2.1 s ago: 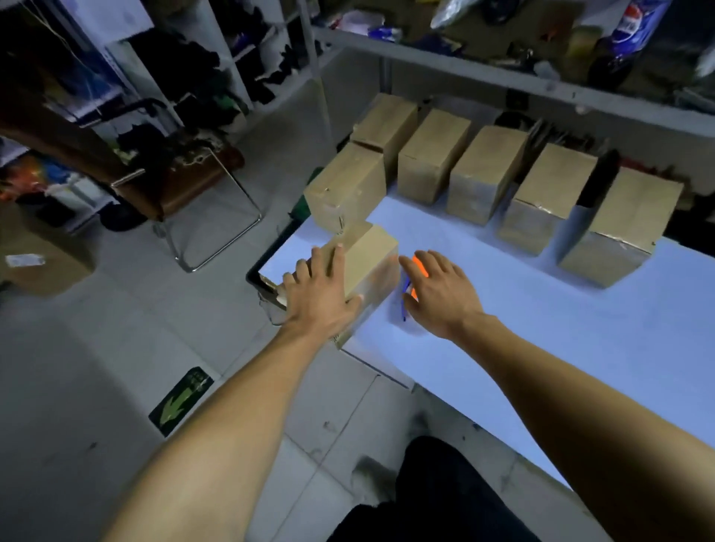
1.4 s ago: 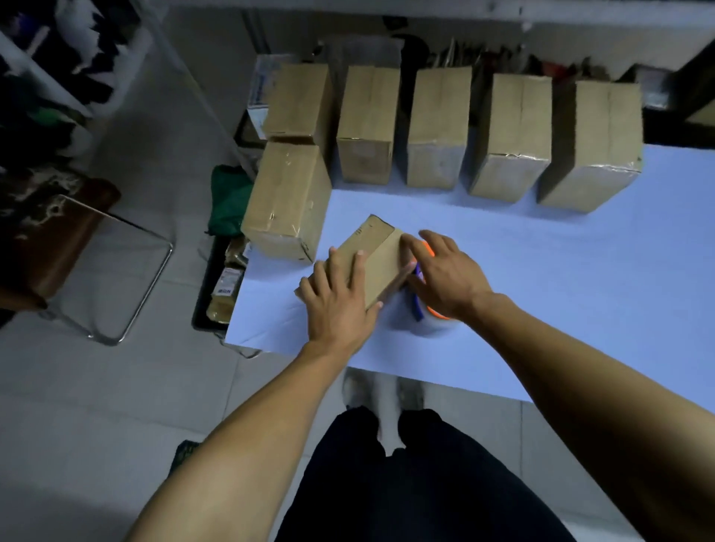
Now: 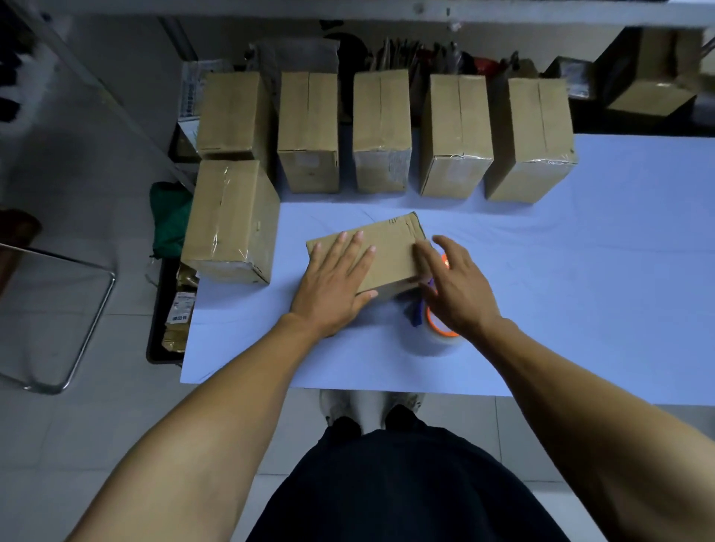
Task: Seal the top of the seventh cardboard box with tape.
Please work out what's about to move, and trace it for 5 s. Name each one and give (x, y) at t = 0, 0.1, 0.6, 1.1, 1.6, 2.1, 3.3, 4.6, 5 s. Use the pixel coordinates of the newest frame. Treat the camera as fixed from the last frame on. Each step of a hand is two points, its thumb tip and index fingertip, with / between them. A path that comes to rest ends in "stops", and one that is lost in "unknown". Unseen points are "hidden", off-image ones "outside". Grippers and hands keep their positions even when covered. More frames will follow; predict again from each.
small brown cardboard box: (371, 257) (375, 259) (383, 255) (385, 258) (440, 270) (458, 264) (450, 267) (455, 272) (456, 271)
orange and blue tape dispenser: (437, 302) (441, 302) (458, 289) (478, 266) (509, 233) (497, 220) (440, 218) (454, 230) (455, 229)
left hand: (367, 294)/(363, 248) (368, 293)/(364, 248) (379, 287)/(373, 245) (384, 291)/(376, 255) (428, 290)/(433, 245) (426, 284)/(410, 262) (378, 227)/(387, 231) (382, 256)/(389, 261) (390, 256)/(388, 276)
right hand: (423, 287)/(421, 246) (439, 287)/(444, 259) (424, 303)/(449, 258) (478, 283)/(484, 247) (488, 256)/(505, 218) (462, 235)/(465, 204) (426, 236)/(420, 200) (444, 246)/(435, 211) (441, 242)/(432, 208)

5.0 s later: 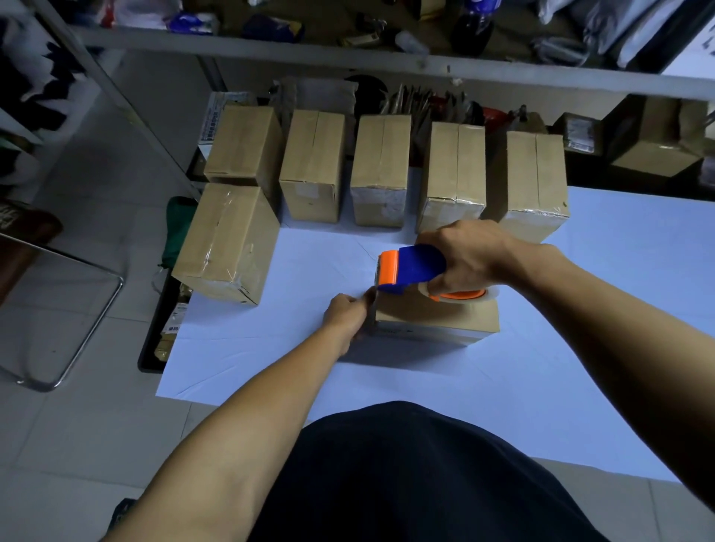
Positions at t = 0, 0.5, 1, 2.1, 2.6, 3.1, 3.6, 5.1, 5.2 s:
small brown cardboard box: (436, 312) (443, 313) (444, 312) (441, 304) (402, 295) (400, 290) (409, 290) (389, 277) (392, 276)
orange and blue tape dispenser: (423, 272) (425, 272) (438, 271) (466, 283) (421, 273) (448, 287) (469, 301) (453, 297) (476, 307)
left hand: (374, 290)/(370, 309) (408, 293)/(392, 258) (388, 279)/(384, 251) (397, 244)/(387, 275) (359, 239)/(352, 270) (358, 238)/(349, 266) (364, 239)/(352, 270) (386, 253)/(382, 229) (389, 253)/(383, 229)
right hand: (419, 282)/(414, 247) (419, 279)/(405, 233) (433, 281)/(427, 236) (453, 287)/(458, 259) (412, 277)/(415, 249) (449, 294)/(445, 264) (471, 314)/(464, 264) (456, 314)/(457, 266) (474, 320)/(476, 275)

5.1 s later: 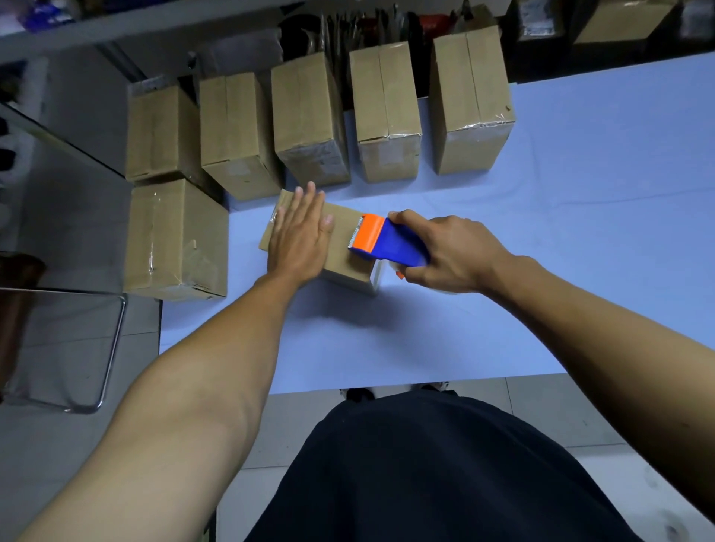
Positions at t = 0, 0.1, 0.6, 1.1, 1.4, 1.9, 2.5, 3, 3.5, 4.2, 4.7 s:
small brown cardboard box: (326, 240) (328, 239) (328, 236) (328, 236) (333, 239) (326, 236) (323, 236) (323, 237) (332, 303) (342, 320) (362, 309)
orange and blue tape dispenser: (395, 245) (422, 249) (421, 256) (428, 261) (449, 270) (413, 260) (417, 265) (428, 262) (420, 233) (405, 230) (401, 211)
left hand: (325, 215)/(317, 190) (327, 214)/(318, 190) (380, 215)/(377, 205) (374, 213)/(372, 219) (376, 215)/(374, 219) (384, 249)/(382, 222) (383, 239)/(380, 218) (389, 240)/(382, 224) (347, 226)/(328, 231) (358, 256)/(353, 260) (351, 227)/(350, 237)
right hand: (402, 261)/(394, 211) (422, 263)/(416, 215) (422, 274)/(423, 232) (428, 282)/(431, 237) (451, 291)/(450, 247) (411, 273)/(417, 245) (392, 261)/(405, 239) (392, 265)/(401, 262) (412, 242)/(422, 216) (393, 239)/(406, 211) (392, 222)/(386, 171)

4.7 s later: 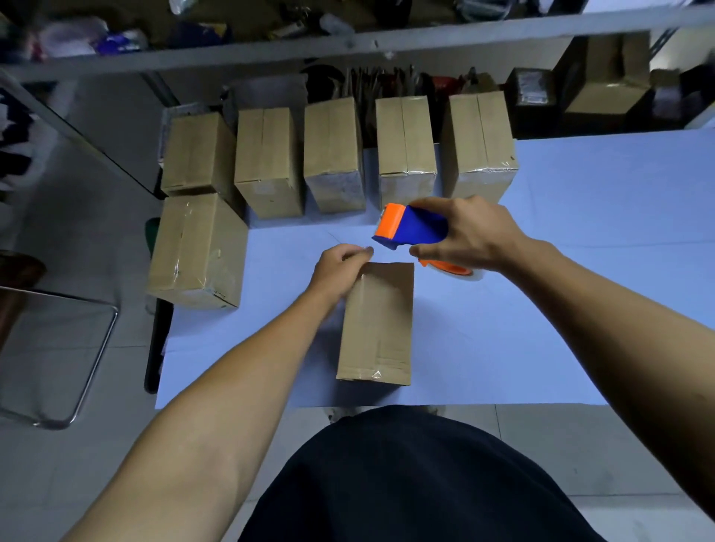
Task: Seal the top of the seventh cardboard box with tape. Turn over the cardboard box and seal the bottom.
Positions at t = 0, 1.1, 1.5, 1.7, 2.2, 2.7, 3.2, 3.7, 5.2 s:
orange and blue tape dispenser: (421, 232) (410, 238) (435, 250) (437, 258) (432, 257) (434, 257) (439, 262) (447, 263) (475, 263)
left hand: (371, 246)/(368, 255) (359, 228)/(365, 231) (330, 244)/(334, 242) (337, 257)/(339, 256) (332, 262)/(337, 262) (344, 264)/(349, 267) (343, 268)/(336, 271) (355, 260)/(347, 268) (407, 264)/(379, 240)
right hand: (413, 242)/(410, 197) (410, 253)/(405, 205) (439, 255)/(423, 211) (439, 261)/(421, 215) (431, 264)/(416, 219) (435, 265)/(418, 221) (433, 266)/(418, 220) (435, 273)/(421, 226) (442, 280)/(440, 239)

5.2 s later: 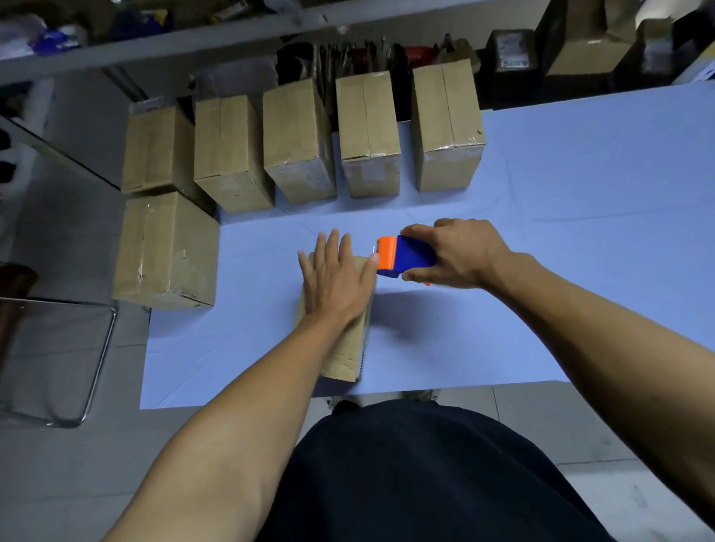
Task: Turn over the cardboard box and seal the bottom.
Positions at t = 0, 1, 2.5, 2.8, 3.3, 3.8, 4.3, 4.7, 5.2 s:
small brown cardboard box: (338, 318) (336, 317) (331, 309) (312, 249) (293, 229) (296, 226) (306, 224) (304, 223) (300, 231)
orange and blue tape dispenser: (411, 256) (404, 258) (330, 273) stops
left hand: (370, 253)/(342, 230) (367, 254)/(343, 231) (320, 251)/(308, 253) (285, 202)/(282, 205) (269, 210)/(267, 214) (281, 233)/(277, 233) (309, 239)/(294, 227) (296, 238)/(291, 226) (266, 196)/(286, 214)
right hand: (404, 268)/(402, 226) (395, 272)/(404, 235) (372, 252)/(369, 267) (340, 197)/(339, 197) (320, 191)/(321, 197) (332, 206)/(338, 216) (314, 235)/(337, 220) (338, 227)/(337, 208) (315, 216)/(323, 179)

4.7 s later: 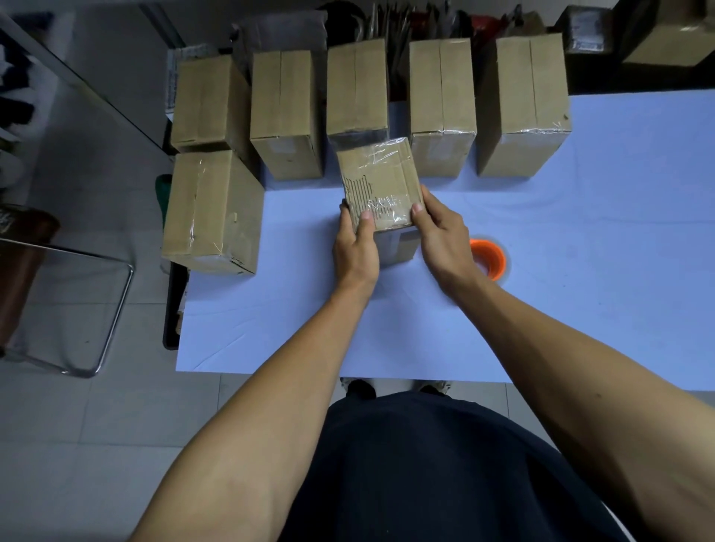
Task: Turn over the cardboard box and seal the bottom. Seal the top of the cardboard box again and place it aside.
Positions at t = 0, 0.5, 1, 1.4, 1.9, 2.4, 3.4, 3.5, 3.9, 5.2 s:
small brown cardboard box: (381, 198) (382, 206) (363, 256) (362, 241) (361, 249) (372, 256) (387, 267) (387, 265) (389, 268) (389, 281)
orange and blue tape dispenser: (483, 260) (483, 260) (483, 260) (483, 260) (483, 260) (483, 260) (455, 231) (456, 230) (460, 239) (429, 162)
left hand: (368, 213)/(357, 199) (343, 164)/(356, 186) (341, 228)/(340, 227) (334, 229)/(328, 237) (345, 238)/(329, 204) (352, 260)/(326, 272) (380, 224)/(357, 206) (381, 223)/(359, 207) (390, 228)/(371, 218) (394, 152)/(394, 165)
right hand: (414, 206)/(410, 185) (398, 191)/(408, 151) (383, 232)/(379, 217) (395, 237)/(398, 242) (389, 230)/(403, 215) (397, 216)/(405, 206) (443, 246)/(466, 242) (439, 251)/(465, 235) (455, 272)/(465, 243) (428, 195)/(439, 147)

